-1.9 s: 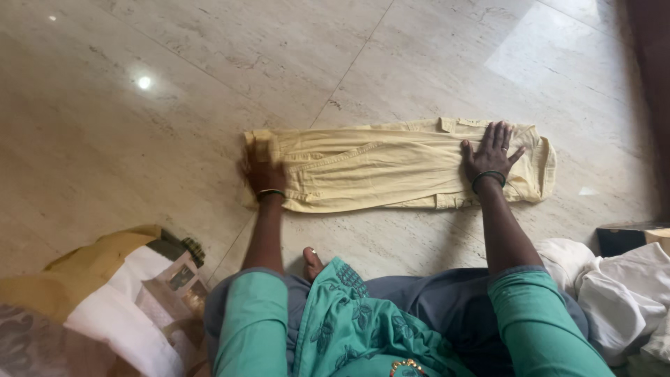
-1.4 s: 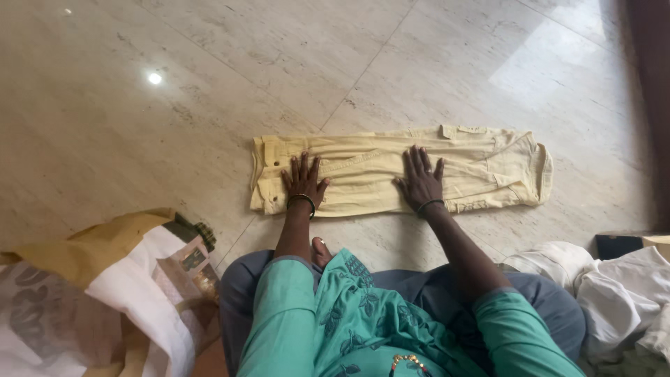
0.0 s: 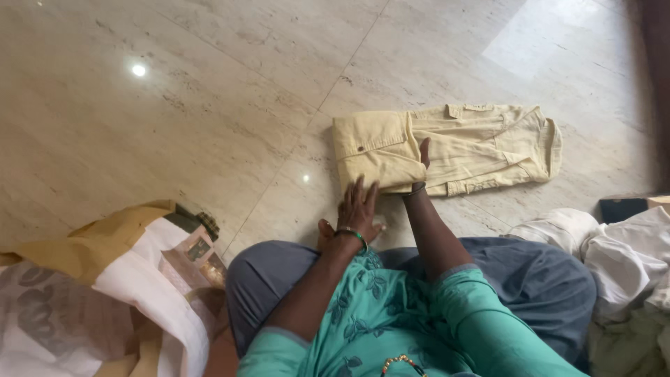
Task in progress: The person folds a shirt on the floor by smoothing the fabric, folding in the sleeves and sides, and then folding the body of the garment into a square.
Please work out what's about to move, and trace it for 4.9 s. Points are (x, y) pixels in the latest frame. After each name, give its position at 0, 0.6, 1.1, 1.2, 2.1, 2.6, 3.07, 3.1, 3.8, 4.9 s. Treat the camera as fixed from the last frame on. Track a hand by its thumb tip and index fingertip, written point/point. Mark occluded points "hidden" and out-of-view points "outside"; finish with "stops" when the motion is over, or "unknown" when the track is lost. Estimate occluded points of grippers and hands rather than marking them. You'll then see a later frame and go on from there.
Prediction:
pale yellow button-up shirt: (445, 151) (445, 158) (449, 154) (449, 154) (450, 161) (443, 158) (434, 160) (430, 160) (417, 162) (419, 162)
left hand: (384, 232)/(382, 188) (376, 233)/(385, 197) (383, 226)/(385, 204) (384, 217)/(383, 194) (381, 208)/(375, 165) (372, 184)/(351, 152) (355, 167)/(337, 172) (353, 166)/(335, 172) (319, 163)/(310, 162) (282, 140)/(292, 146)
right hand: (430, 142)/(398, 133) (409, 157)/(405, 134) (419, 168)/(424, 131) (419, 168)/(424, 130) (382, 167)/(391, 142) (386, 164)/(402, 137) (377, 165)/(396, 138) (374, 165)/(393, 138) (398, 159)/(417, 143) (325, 165)/(349, 130)

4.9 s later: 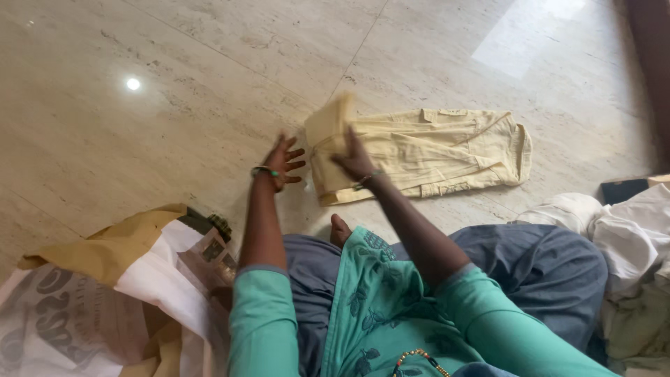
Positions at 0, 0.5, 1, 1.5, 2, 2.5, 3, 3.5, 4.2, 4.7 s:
pale yellow button-up shirt: (417, 153) (385, 156) (408, 153) (437, 146) stops
left hand: (283, 133)/(292, 141) (269, 162)/(243, 162) (291, 166)/(272, 145) (399, 198)/(390, 151) (364, 217)/(363, 170) (356, 202)/(346, 168) (374, 226)/(353, 176) stops
right hand: (326, 156)/(347, 122) (383, 162)/(393, 133) (326, 155)/(326, 131) (396, 130)/(368, 130) (369, 165)/(369, 139) (382, 156)/(376, 147) (363, 162)/(370, 175) (371, 169)/(373, 173) (376, 164)/(374, 157) (371, 150)/(378, 139)

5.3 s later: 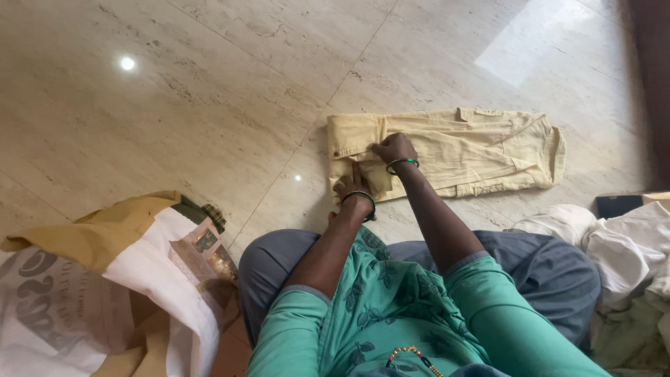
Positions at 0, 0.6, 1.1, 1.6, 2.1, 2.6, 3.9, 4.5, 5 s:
pale yellow button-up shirt: (445, 154) (450, 155) (447, 156) (437, 155) (425, 160) (428, 162) (448, 158) (407, 160) (406, 161)
left hand: (374, 222)/(362, 173) (376, 206)/(363, 165) (354, 181)/(340, 148) (347, 162)/(330, 153) (399, 171)/(385, 143) (387, 187)/(370, 146) (469, 186)/(459, 156) (332, 151)/(300, 142) (318, 143)/(321, 162)
right hand: (371, 148)/(380, 148) (378, 153)/(390, 145) (356, 157)/(362, 133) (362, 149)/(369, 131) (399, 129)/(391, 141) (397, 146)/(414, 129) (459, 147)/(466, 139) (413, 151)/(426, 132) (380, 152)/(390, 151)

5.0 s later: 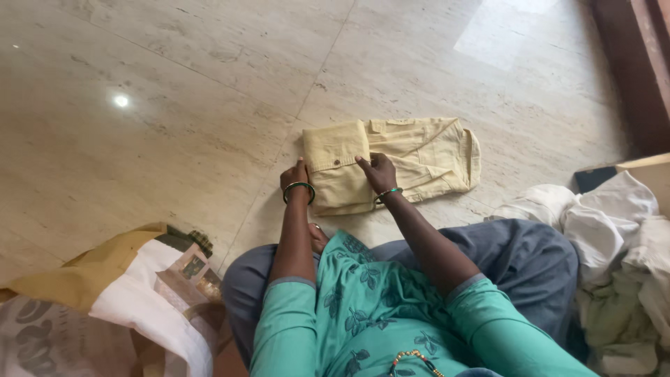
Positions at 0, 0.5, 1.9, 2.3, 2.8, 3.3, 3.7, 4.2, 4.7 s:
pale yellow button-up shirt: (389, 163) (370, 164) (405, 160) (404, 160) (408, 159) (411, 163) (410, 162) (405, 160) (405, 152)
left hand: (301, 157)/(307, 175) (256, 138)/(271, 156) (293, 158)/(297, 168) (306, 172)/(285, 174) (309, 176)/(284, 170) (290, 168)/(291, 175) (282, 165)/(292, 185) (304, 177)/(277, 180) (301, 201)/(298, 187)
right hand: (361, 158)/(372, 155) (300, 154)/(292, 152) (360, 169)/(372, 143) (359, 167)/(371, 142) (323, 164)/(342, 140) (315, 170)/(338, 151) (310, 175)/(324, 148) (318, 175)/(325, 145) (332, 196)/(345, 175)

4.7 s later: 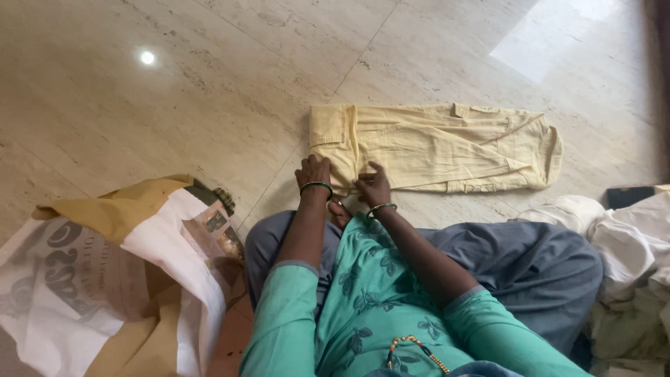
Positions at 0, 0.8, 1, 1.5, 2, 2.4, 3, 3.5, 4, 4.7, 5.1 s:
pale yellow button-up shirt: (434, 148) (438, 157) (451, 154) (451, 159) (421, 156) (432, 159) (412, 158) (416, 164) (435, 171) (431, 160) (416, 186)
left hand: (324, 181)/(323, 167) (350, 153)/(336, 149) (384, 157)/(369, 137) (374, 162)/(354, 160) (374, 149)/(353, 134) (388, 157)/(376, 143) (414, 165)/(398, 135) (445, 199)/(449, 183) (455, 220)/(452, 186) (430, 193)/(441, 185) (391, 176)/(397, 163)
right hand: (356, 181)/(370, 162) (358, 149)/(357, 134) (393, 135)/(378, 137) (394, 152)/(408, 126) (373, 145)/(369, 142) (403, 146)/(418, 132) (405, 157)/(399, 154) (425, 150)/(431, 151) (467, 165)/(463, 170) (474, 166)/(489, 153) (464, 178)/(472, 152)

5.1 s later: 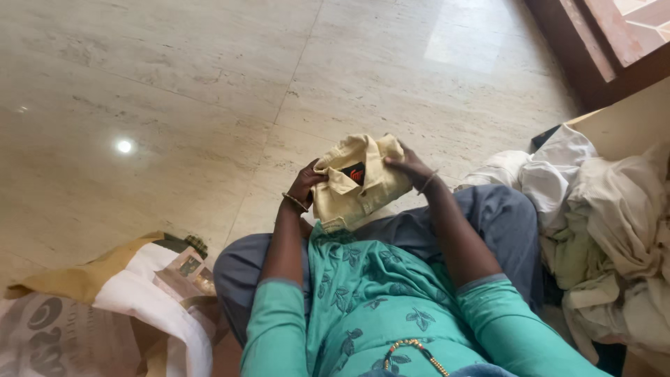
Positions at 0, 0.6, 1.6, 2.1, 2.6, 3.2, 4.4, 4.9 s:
pale yellow button-up shirt: (359, 182) (344, 180) (349, 181) (347, 182) (332, 174) stops
left hand: (326, 176)/(329, 163) (315, 185)/(304, 187) (352, 214)/(340, 184) (349, 214)/(337, 186) (348, 210)/(345, 187) (350, 191)/(333, 170) outside outside
right hand: (385, 161)/(389, 139) (378, 149)/(382, 148) (356, 188)/(369, 162) (354, 186)/(371, 161) (352, 200)/(348, 183) (345, 181)/(364, 155) (331, 168)/(347, 141) (329, 169)/(343, 143)

